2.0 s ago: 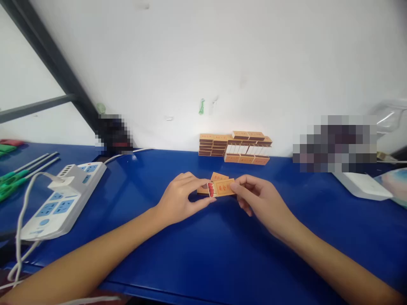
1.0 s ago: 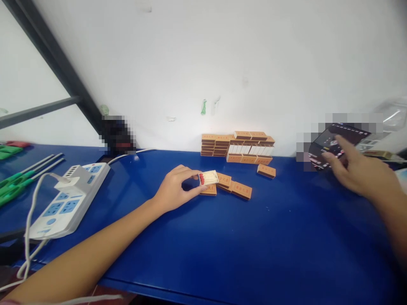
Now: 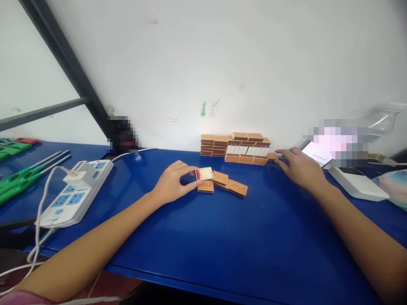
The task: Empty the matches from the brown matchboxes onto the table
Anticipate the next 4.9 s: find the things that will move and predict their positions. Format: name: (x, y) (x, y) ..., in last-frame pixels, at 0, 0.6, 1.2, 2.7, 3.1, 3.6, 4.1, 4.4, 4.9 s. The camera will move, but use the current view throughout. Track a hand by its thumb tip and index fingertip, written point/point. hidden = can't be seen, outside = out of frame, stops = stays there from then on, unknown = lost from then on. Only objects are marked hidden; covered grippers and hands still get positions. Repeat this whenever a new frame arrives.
white matchbox tray: (204, 174) (203, 175) (212, 168) (214, 165) (225, 152) (284, 178) stops
brown matchbox sleeve: (220, 179) (220, 179) (220, 179) (220, 179) (220, 179) (220, 179) (221, 178) (219, 180) (219, 165)
bunch of red-tipped matches: (204, 174) (204, 175) (212, 168) stops
left hand: (201, 182)/(200, 172) (201, 184)/(201, 173) (209, 175)/(209, 164) (212, 177)/(211, 166) (211, 176)/(212, 159) (212, 176)/(213, 159) (224, 185)/(225, 170) (223, 188)/(223, 175) (219, 174)/(217, 163)
right hand: (275, 160)/(275, 152) (322, 153)/(344, 138) (223, 160)/(227, 174) (220, 165)/(218, 164) (233, 154)/(234, 153) (287, 173)/(297, 179) (231, 193)/(235, 183) (226, 187)/(227, 180) (233, 168)/(239, 153)

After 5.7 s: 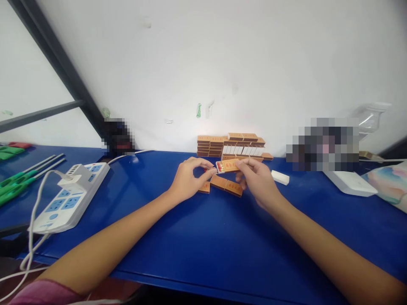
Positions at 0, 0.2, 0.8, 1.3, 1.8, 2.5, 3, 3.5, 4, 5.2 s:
brown matchbox sleeve: (231, 164) (226, 168) (284, 142) (267, 155) stops
white matchbox tray: (220, 167) (216, 170) (214, 163) (214, 165) (215, 167) (217, 169) (215, 163) (214, 165) (212, 164) (229, 160)
bunch of red-tipped matches: (220, 167) (216, 170) (213, 163) (214, 164) (215, 166) (217, 168) (215, 163) (214, 166) (212, 169) (211, 171)
left hand: (218, 174)/(214, 165) (219, 178)/(215, 161) (212, 170)/(209, 159) (213, 173)/(210, 161) (214, 174)/(211, 162) (214, 175)/(213, 164) (212, 170)/(212, 158) (212, 175)/(213, 157) (211, 177)/(211, 158) (212, 183)/(210, 161)
right hand: (233, 160)/(235, 169) (232, 161)/(232, 170) (290, 143)/(289, 143) (272, 152)/(274, 155) (264, 156)/(267, 161) (266, 152)/(264, 152) (223, 157)/(225, 166) (217, 161)/(220, 167) (217, 164)/(216, 165) (237, 162)/(235, 160)

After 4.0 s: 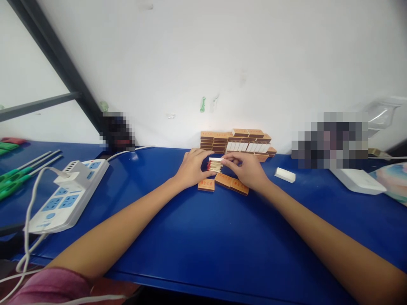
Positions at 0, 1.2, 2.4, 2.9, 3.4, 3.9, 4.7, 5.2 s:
white matchbox tray: (216, 160) (235, 156) (267, 165) hidden hidden hidden (269, 167) (269, 167)
brown matchbox sleeve: (240, 187) (240, 187) (240, 187) (240, 187) (245, 181) (227, 168) (224, 168) (238, 162)
left hand: (215, 173)/(215, 154) (216, 180)/(214, 158) (213, 179)/(213, 165) (213, 175)/(213, 160) (221, 175)/(220, 164) (226, 177)/(224, 164) (226, 176)/(224, 163) (224, 176)/(220, 161)
right hand: (221, 160)/(220, 161) (244, 158)/(241, 156) (271, 161)/(282, 170) (243, 171)/(248, 172) (246, 185)/(252, 180) (232, 173)/(234, 160) (231, 164)/(230, 167) (238, 159)/(245, 168)

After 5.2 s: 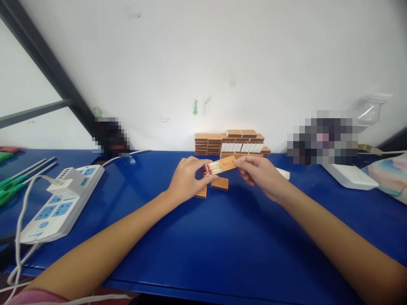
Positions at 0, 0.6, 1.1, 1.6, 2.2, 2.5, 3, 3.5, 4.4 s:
brown matchbox sleeve: (228, 164) (268, 144) stops
white matchbox tray: (213, 169) (213, 167) (215, 168) (220, 174) (212, 160) (212, 161) (212, 162) (229, 156) hidden
left hand: (218, 178)/(213, 163) (214, 176)/(208, 163) (216, 177)/(210, 164) (218, 184)/(216, 169) (211, 178)/(208, 156) (210, 178)/(208, 155) (210, 179)/(208, 154) (211, 174)/(203, 165) (219, 194)/(219, 180)
right hand: (231, 161)/(239, 169) (272, 145)/(273, 150) (302, 141)/(311, 128) (230, 164)/(230, 170) (215, 161)/(216, 164) (216, 162)/(214, 162) (217, 165)/(213, 160) (234, 159)/(235, 159) (224, 190)/(225, 181)

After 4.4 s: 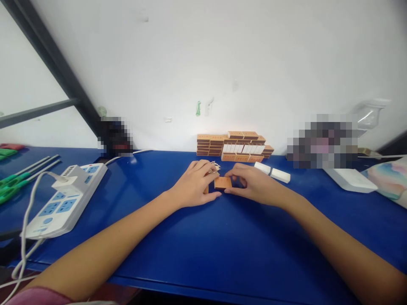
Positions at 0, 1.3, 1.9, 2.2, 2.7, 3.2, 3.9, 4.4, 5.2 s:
brown matchbox sleeve: (223, 183) (216, 171) (241, 155) (282, 140) (270, 145) stops
white matchbox tray: hidden (207, 173) (212, 164) (212, 165) (214, 167) (214, 167) (212, 170) (213, 167) (212, 165)
bunch of red-tipped matches: hidden (207, 173) (212, 163) (212, 164) (214, 166) (214, 167) (212, 170) stops
left hand: (221, 193)/(221, 179) (221, 181)/(217, 166) (214, 171)/(209, 161) (214, 172)/(209, 161) (215, 174)/(211, 163) (216, 176)/(212, 161) (214, 180)/(212, 155) (211, 180)/(200, 149) (213, 181)/(205, 153)
right hand: (225, 189)/(226, 181) (224, 165)/(229, 176) (246, 150)/(254, 160) (287, 138)/(290, 146) (273, 145)/(273, 148) (264, 142)/(264, 144) (216, 164)/(220, 173) (217, 164)/(219, 169) (218, 165)/(216, 167)

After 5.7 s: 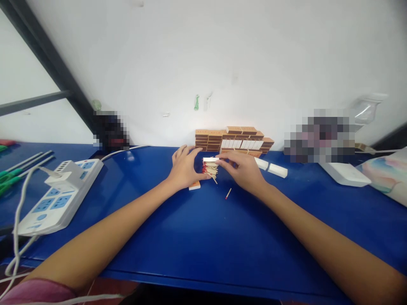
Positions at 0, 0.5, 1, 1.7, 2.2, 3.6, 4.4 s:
white matchbox tray: (211, 159) (217, 158) (230, 164) hidden hidden (230, 165) (230, 165)
left hand: (210, 178)/(202, 150) (212, 182)/(206, 150) (213, 182)/(212, 149) (213, 183)/(213, 161) (212, 180)/(211, 166) (211, 182)/(211, 162) (197, 186)/(191, 175)
right hand: (218, 161)/(215, 160) (224, 161)/(221, 158) (236, 161)/(239, 165) (219, 172)/(219, 175) (225, 175)/(221, 173) (228, 187)/(233, 190) (231, 168)/(234, 172)

